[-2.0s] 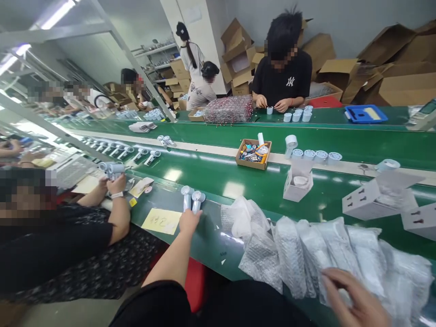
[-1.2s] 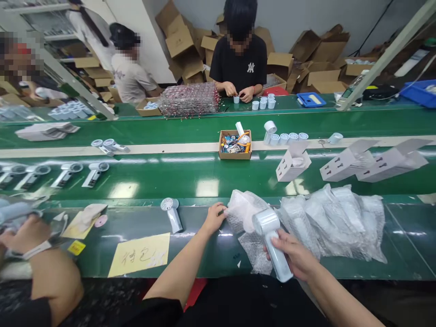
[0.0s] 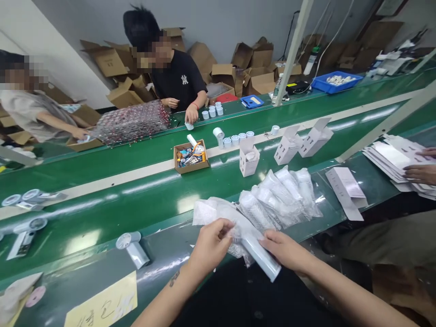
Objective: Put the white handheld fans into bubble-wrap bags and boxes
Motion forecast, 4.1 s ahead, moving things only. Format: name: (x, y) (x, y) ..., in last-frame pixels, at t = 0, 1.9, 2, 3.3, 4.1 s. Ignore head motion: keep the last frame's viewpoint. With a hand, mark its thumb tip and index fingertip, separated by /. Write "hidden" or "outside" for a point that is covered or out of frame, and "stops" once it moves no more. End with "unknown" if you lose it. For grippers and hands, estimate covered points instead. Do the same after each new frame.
white handheld fan: (258, 250) (341, 176) (319, 190) hidden hidden
bubble-wrap bag: (230, 221) (277, 181) (269, 192) hidden hidden
small white box: (346, 189) (348, 204) (322, 230) (248, 154) (234, 166)
left hand: (233, 237)/(237, 234) (293, 144)/(285, 151) (289, 160)/(282, 163) (240, 168)/(239, 161) (142, 249)/(141, 255)
right hand: (258, 238)/(269, 246) (317, 207)/(323, 177) (296, 217)/(298, 190) unknown

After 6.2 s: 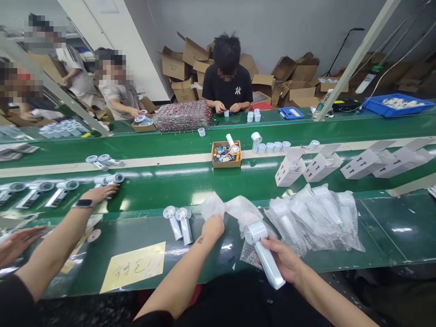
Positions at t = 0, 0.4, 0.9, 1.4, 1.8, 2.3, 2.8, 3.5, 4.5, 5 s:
white handheld fan: (264, 253) (249, 261) (275, 261) (316, 268) (401, 274) outside (410, 188) (298, 140) hidden hidden
bubble-wrap bag: hidden (231, 263) (239, 220) (262, 221) (338, 233) (406, 228) (355, 192) (277, 147) hidden hidden
small white box: hidden hidden (400, 221) (400, 221) (400, 221) (400, 221) (345, 196) (280, 167) (289, 161) (303, 165)
right hand: (259, 239)/(259, 239) (243, 260)/(230, 235) (259, 243)/(256, 233) (284, 242)/(291, 247) (350, 257)/(357, 266) (399, 226)/(391, 232) unknown

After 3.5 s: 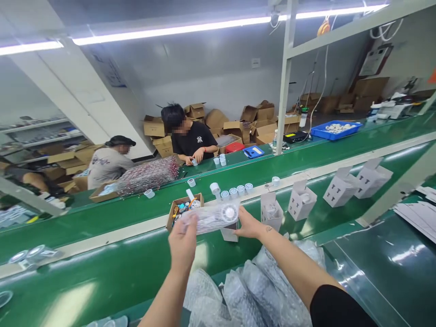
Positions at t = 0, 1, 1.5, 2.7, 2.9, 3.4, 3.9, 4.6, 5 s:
small white box: (230, 231) (248, 219) (285, 198) stops
left hand: (193, 220)/(193, 216) (188, 257)/(190, 251) outside outside outside outside outside outside outside
right hand: (235, 234)/(230, 218) (249, 228)/(241, 214) outside outside outside outside outside outside outside

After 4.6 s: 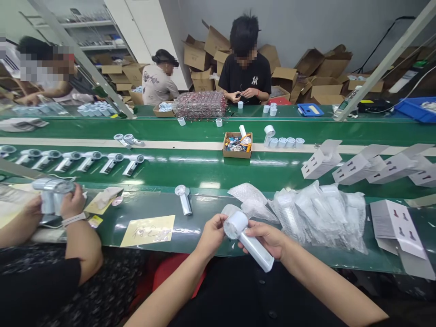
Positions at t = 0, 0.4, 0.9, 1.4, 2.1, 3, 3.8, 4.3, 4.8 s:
white handheld fan: (248, 240) (267, 249) (282, 254) (288, 246) (298, 252) (432, 242) (424, 187) (380, 151) (354, 130)
bubble-wrap bag: (230, 218) (233, 206) (252, 199) (270, 205) (260, 204) (332, 237) (331, 195) (318, 166) (308, 145)
small white box: (399, 232) (399, 232) (399, 232) (399, 232) (399, 232) (399, 232) (406, 200) (411, 180) (317, 165)
left hand: (231, 226)/(229, 222) (239, 228)/(244, 223) (260, 246)/(274, 248) (258, 221)/(257, 227) (272, 235)/(272, 242) (350, 199)/(332, 195) (350, 166)/(329, 170) unknown
right hand: (247, 236)/(240, 225) (258, 240)/(255, 223) (269, 237)/(265, 224) (278, 227)/(274, 230) (284, 232)/(284, 229) (405, 228)/(396, 239) unknown

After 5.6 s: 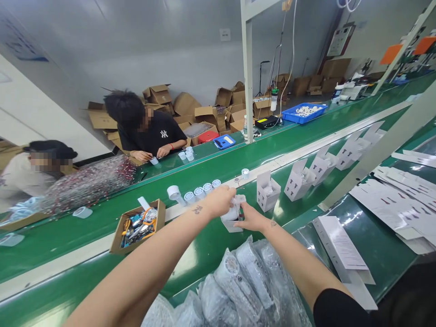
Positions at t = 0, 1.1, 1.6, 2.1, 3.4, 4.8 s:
small white box: (233, 218) (265, 206) stops
small white box: (339, 250) (342, 246) (346, 245) (320, 279) (217, 205) (234, 217)
small white box: hidden hidden hidden (375, 270) (358, 264) (319, 290)
bubble-wrapped white fan: hidden (290, 286) (304, 298) (310, 257) (219, 208) hidden
bubble-wrapped white fan: hidden hidden hidden (289, 288) (289, 288) (303, 258)
left hand: (233, 208)/(236, 202) (282, 283)/(290, 283) (288, 285)/(298, 276) (300, 244)/(284, 230) (247, 232)/(248, 232) (313, 298)/(304, 271)
right hand: (236, 227)/(233, 207) (353, 266)/(368, 281) (339, 254)/(345, 258) (322, 291)/(330, 275) (346, 278)/(358, 268) (309, 299)/(313, 268)

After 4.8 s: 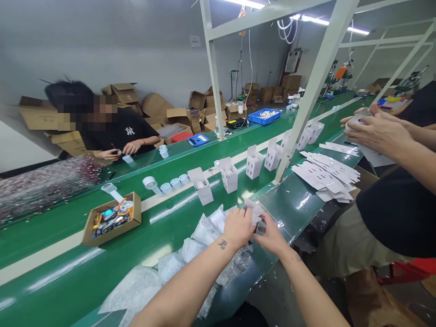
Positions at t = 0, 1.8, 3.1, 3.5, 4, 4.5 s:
small white box: (257, 221) (170, 213) stops
right hand: (255, 234)/(258, 215) outside/(133, 323) outside outside outside outside

